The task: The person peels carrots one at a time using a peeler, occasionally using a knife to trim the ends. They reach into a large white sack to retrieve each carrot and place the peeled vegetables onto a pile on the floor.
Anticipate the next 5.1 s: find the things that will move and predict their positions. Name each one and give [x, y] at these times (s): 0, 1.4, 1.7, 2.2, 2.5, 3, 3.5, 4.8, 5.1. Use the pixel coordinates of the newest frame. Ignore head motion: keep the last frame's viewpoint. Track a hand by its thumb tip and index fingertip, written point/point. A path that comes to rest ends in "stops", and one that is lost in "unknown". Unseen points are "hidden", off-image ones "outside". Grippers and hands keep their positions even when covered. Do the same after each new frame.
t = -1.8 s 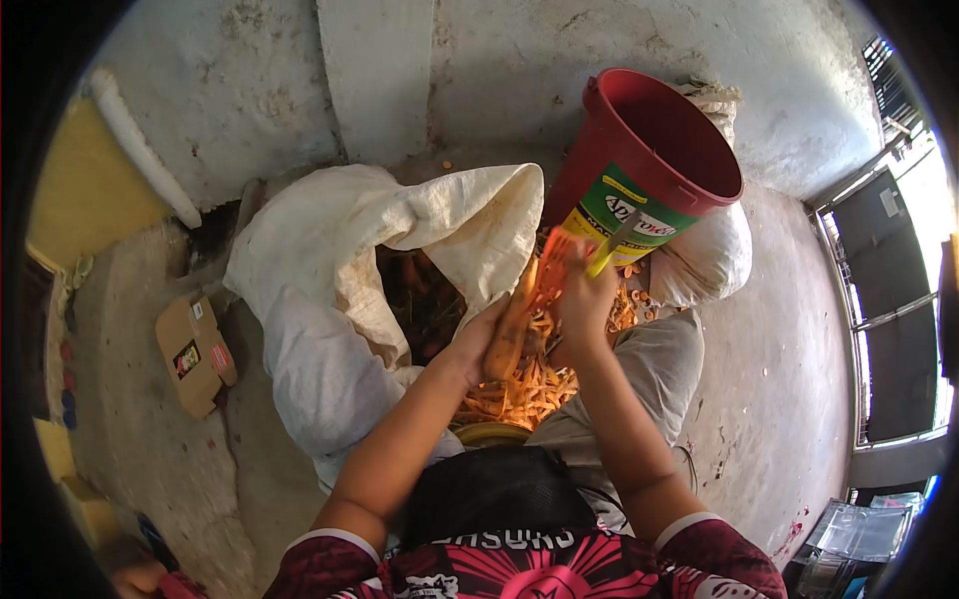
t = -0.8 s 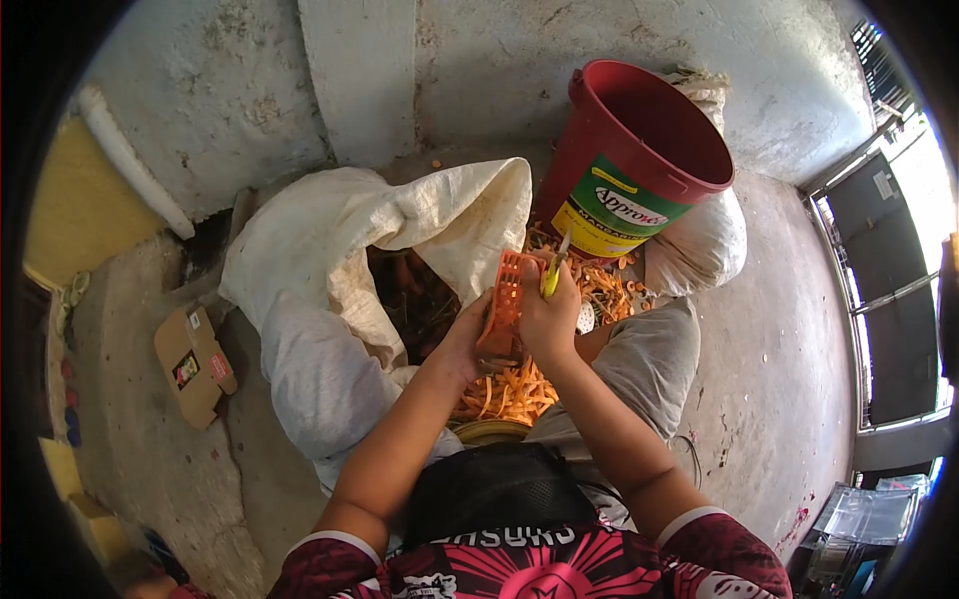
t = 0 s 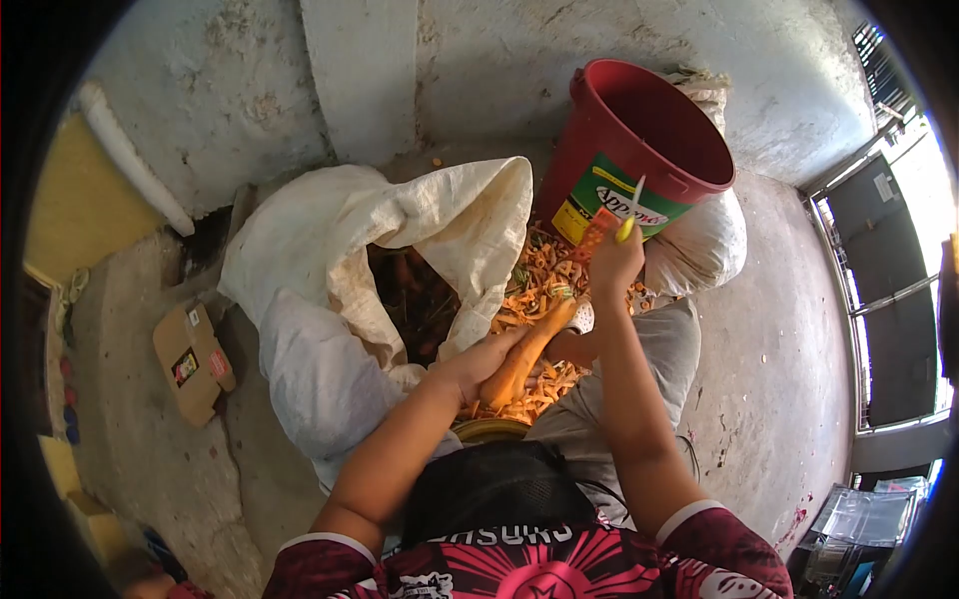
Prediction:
orange plastic peeler: [593, 240] [518, 290] [507, 306] [586, 240] [582, 251] [512, 308] [588, 248] [543, 285] [512, 306]
yellow-handled knife: [631, 217] [571, 260] [558, 271] [624, 221] [632, 236] [553, 275] [647, 230] [594, 255] [557, 278]
tapered orange carrot: [526, 353] [501, 339] [500, 349] [520, 340] [507, 326] [503, 345] [510, 315] [506, 312] [504, 344]
left hand: [519, 321]/[543, 342] [494, 293]/[507, 303] [500, 294]/[522, 300] [518, 311]/[533, 335] [504, 293]/[523, 314] [508, 297]/[531, 306] [500, 288]/[520, 302] [497, 290]/[520, 301] [507, 295]/[532, 303]
right hand: [618, 220]/[615, 227] [541, 260]/[544, 259] [528, 267]/[531, 266] [607, 221]/[609, 227] [606, 230]/[599, 235] [535, 273]/[541, 272] [617, 225]/[611, 228] [564, 255]/[558, 259] [536, 271]/[540, 267]

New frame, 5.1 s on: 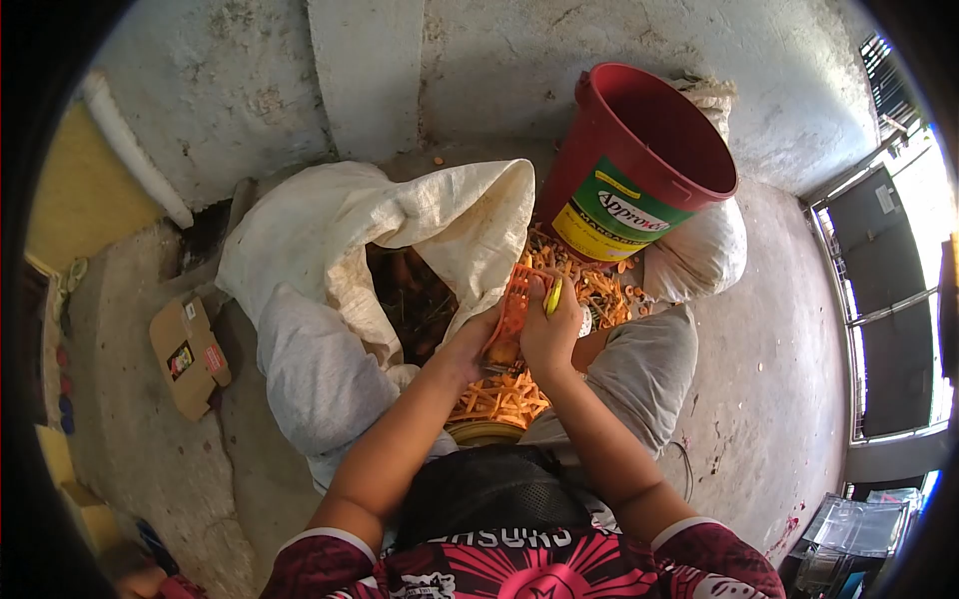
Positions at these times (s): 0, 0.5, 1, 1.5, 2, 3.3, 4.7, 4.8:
orange plastic peeler: [511, 311] [618, 254] [573, 282] [573, 294] [558, 311] [634, 255] [536, 352] [544, 345]
yellow-handled knife: [557, 285] [664, 242] [628, 266] [628, 278] [608, 279] [680, 250] [552, 294] [564, 293]
tapered orange carrot: [502, 349] [532, 347] [512, 327] [512, 320] [504, 302] [529, 341] [510, 320] [519, 321]
left hand: [506, 299]/[531, 309] [530, 330]/[549, 349] [514, 307]/[527, 324] [507, 298]/[524, 310] [508, 293]/[509, 286] [533, 327]/[542, 332] [509, 321]/[512, 300] [503, 330]/[507, 312]
right hand: [537, 277]/[540, 273] [646, 238]/[644, 239] [603, 260]/[596, 257] [603, 272]/[593, 273] [580, 286]/[574, 288] [660, 242]/[654, 240] [533, 314]/[517, 311] [540, 312]/[526, 309]

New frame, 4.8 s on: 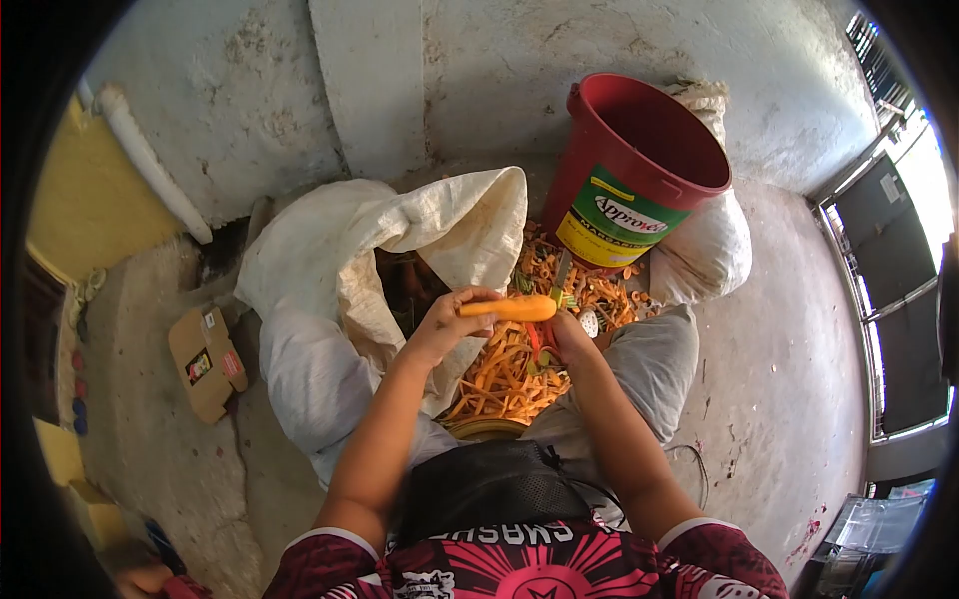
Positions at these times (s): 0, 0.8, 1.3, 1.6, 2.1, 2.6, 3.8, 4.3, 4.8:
orange plastic peeler: [541, 338] [524, 350] [515, 352] [515, 350] [513, 348] [631, 166] [559, 236] [553, 227] [575, 256]
yellow-handled knife: [557, 288] [529, 311] [520, 315] [523, 310] [529, 301] [642, 125] [555, 223] [554, 205] [583, 227]
tapered orange carrot: [509, 308] [484, 304] [494, 313] [519, 339] [492, 344] [666, 113] hidden hidden hidden
long brownish-orange carrot: hidden hidden hidden hidden hidden hidden hidden [437, 298] [432, 251]
left hand: [494, 316]/[499, 302] [485, 324]/[478, 299] [500, 331]/[486, 312] [525, 356]/[520, 335] [491, 359]/[493, 316] [474, 359]/[467, 337] [408, 270]/[402, 273] [433, 294]/[440, 306] [464, 285]/[462, 256]
right hand: [535, 307]/[522, 305] [522, 323]/[525, 327] [514, 327]/[517, 324] [509, 348]/[512, 349] [511, 325]/[503, 330] [636, 136]/[627, 144] [557, 226]/[558, 226] [552, 214]/[555, 216] [574, 233]/[579, 237]

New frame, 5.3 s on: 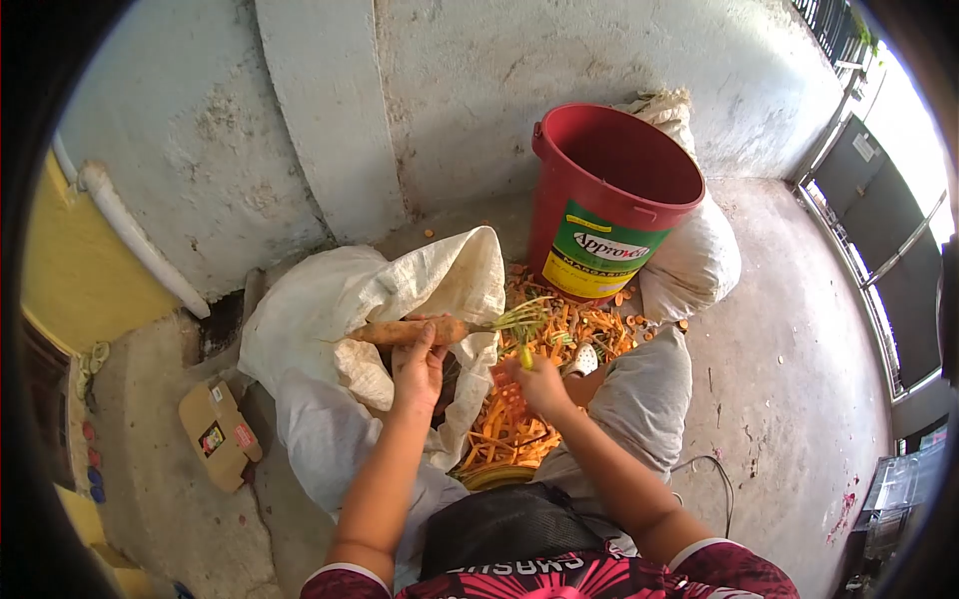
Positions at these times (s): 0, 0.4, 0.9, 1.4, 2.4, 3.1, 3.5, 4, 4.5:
orange plastic peeler: [509, 395] [486, 394] [513, 385] [533, 390] [473, 355] [474, 356] [558, 279] [476, 362] [557, 283]
yellow-handled knife: [523, 349] [508, 347] [531, 349] [528, 349] [510, 306] [502, 308] [596, 255] [510, 324] [599, 264]
long brownish-orange carrot: [411, 331] [433, 345] [436, 338] [482, 355] [476, 388] [474, 393] [494, 387] [476, 399] [483, 381]
left hand: [431, 328]/[421, 318] [461, 344]/[450, 331] [450, 343]/[449, 336] [483, 379]/[467, 369] [459, 346]/[486, 353] [474, 349]/[496, 358] [485, 363]/[505, 380] [480, 354]/[500, 357] [477, 348]/[501, 368]
right hand: [508, 360]/[500, 369] [489, 364]/[490, 379] [517, 359]/[506, 367] [522, 364]/[533, 367] [484, 314]/[485, 322] [489, 317]/[497, 320] [575, 257]/[573, 268] [491, 329]/[497, 327] [576, 262]/[570, 268]

